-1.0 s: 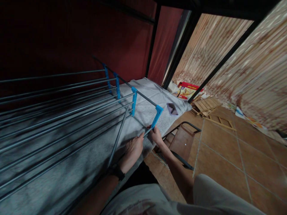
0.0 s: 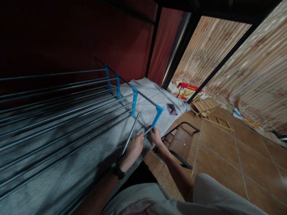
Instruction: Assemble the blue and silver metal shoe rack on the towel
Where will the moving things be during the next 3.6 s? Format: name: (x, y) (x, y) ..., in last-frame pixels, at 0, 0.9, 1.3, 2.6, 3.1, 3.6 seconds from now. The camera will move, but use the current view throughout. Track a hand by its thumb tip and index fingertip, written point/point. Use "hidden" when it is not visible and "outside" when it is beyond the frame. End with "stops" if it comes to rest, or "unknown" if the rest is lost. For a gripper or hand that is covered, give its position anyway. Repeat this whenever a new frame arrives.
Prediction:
blue and silver shoe rack: (83, 121) (83, 121) (82, 121) (85, 131) (83, 131) (80, 131)
silver metal rod: (119, 161) (119, 161) (119, 161) outside outside outside
silver metal rod: (117, 167) (117, 167) (116, 167) (110, 172) stops
left hand: (142, 138)/(144, 133) (142, 138)/(144, 133) (142, 139)/(143, 134) outside/(109, 190) unknown
right hand: (149, 130)/(149, 129) (149, 130)/(149, 129) (149, 130)/(148, 129) (150, 139)/(150, 133) unknown

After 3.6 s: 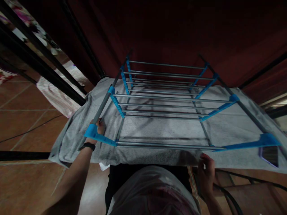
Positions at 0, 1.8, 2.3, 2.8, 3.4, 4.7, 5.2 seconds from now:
blue and silver shoe rack: (162, 105) (162, 106) (163, 106) (164, 106) (164, 106) hidden (172, 99)
silver metal rod: (101, 124) (102, 131) (102, 131) (102, 131) (102, 131) (102, 131) hidden
silver metal rod: (167, 146) (165, 147) (156, 144) (163, 145) (166, 145) (154, 143) (158, 140)
left hand: (105, 122)/(104, 121) (105, 133)/(116, 142) unknown
right hand: (200, 161)/(202, 155) (139, 147)/(136, 144) (141, 149)/(137, 142) (143, 148)/(140, 145) (143, 148)/(137, 146) (141, 151)/(136, 145) (160, 152)/(159, 142)

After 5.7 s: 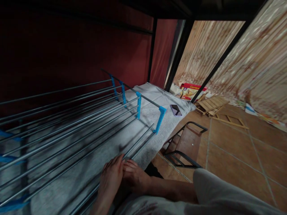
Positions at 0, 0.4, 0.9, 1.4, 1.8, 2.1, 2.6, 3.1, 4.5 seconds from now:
blue and silver shoe rack: (87, 127) (87, 127) (92, 123) (98, 122) stops
silver metal rod: (117, 164) (117, 165) (120, 163) (127, 161) stops
left hand: (121, 161)/(124, 155) (121, 163)/(124, 158) (140, 149)/(138, 144) (148, 137)/(148, 135) (147, 138)/(148, 135) (147, 139)/(148, 136) stops
right hand: (123, 186)/(116, 179) (158, 139)/(159, 133) (157, 129)/(157, 126) (157, 128)/(156, 126) (157, 129)/(156, 126) stops

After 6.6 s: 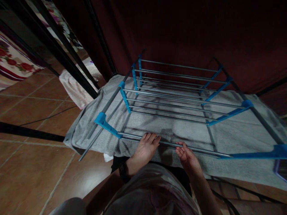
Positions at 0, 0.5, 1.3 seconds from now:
left hand: (157, 144)/(160, 140) (98, 130)/(106, 132) (112, 122)/(125, 132)

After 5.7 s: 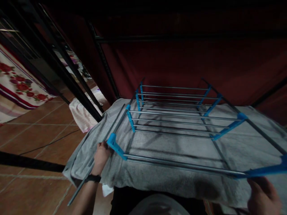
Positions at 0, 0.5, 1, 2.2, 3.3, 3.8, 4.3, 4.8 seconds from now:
blue and silver shoe rack: (173, 123) (170, 119) (173, 117) (176, 117) (178, 118) (174, 123) stops
silver metal rod: (100, 156) (129, 158) (164, 160) (177, 160) (174, 161) (173, 162) (181, 162) (184, 159)

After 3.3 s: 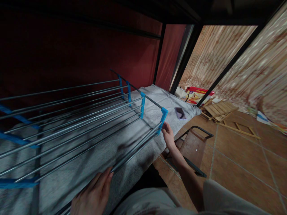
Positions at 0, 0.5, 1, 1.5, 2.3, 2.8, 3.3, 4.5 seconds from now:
blue and silver shoe rack: (96, 124) (91, 133) (91, 133) (91, 133) (91, 134) (91, 133) (89, 134) (88, 135)
silver metal rod: (109, 173) (108, 174) (113, 169) (115, 163) (120, 160) (121, 157) stops
left hand: (109, 178)/(111, 168) (112, 175)/(115, 167) (111, 174)/(113, 169) (112, 172)/(113, 167) outside outside outside outside
right hand: (162, 130)/(162, 122) (165, 131)/(168, 122) (138, 148)/(130, 144) (126, 158)/(117, 159) (129, 155)/(117, 158) (128, 154)/(116, 156) (127, 155)/(116, 157) (127, 156)/(115, 157)

